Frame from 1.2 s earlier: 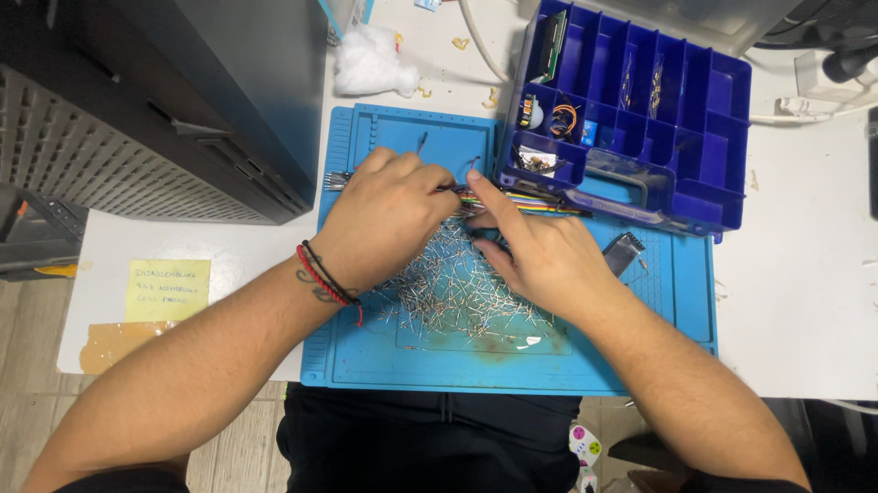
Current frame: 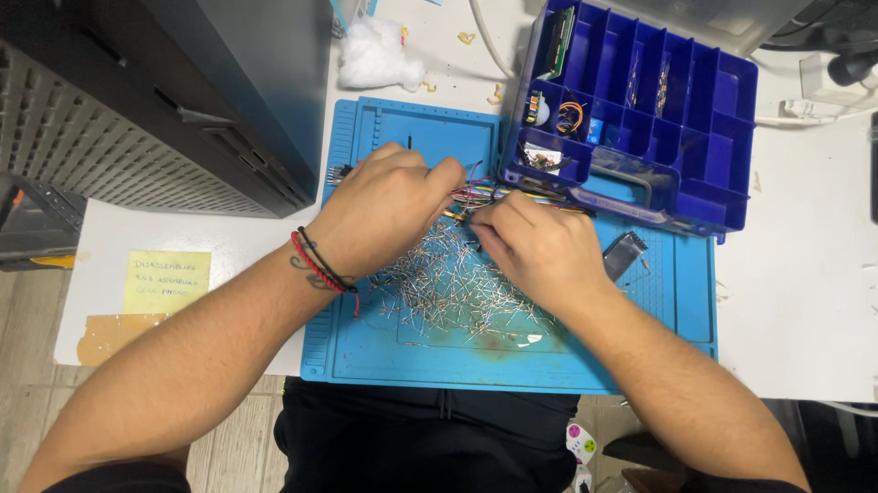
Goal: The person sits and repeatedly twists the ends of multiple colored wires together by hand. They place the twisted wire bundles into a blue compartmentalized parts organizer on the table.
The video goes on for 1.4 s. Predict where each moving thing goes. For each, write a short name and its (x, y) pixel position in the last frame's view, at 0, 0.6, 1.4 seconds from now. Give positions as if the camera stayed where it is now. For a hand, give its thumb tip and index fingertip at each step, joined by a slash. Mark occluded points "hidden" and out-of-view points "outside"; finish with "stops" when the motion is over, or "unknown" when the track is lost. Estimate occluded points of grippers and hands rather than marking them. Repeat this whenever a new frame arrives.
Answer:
left hand: (437, 195)/(445, 186) (437, 190)/(453, 182) (441, 224)/(442, 201)

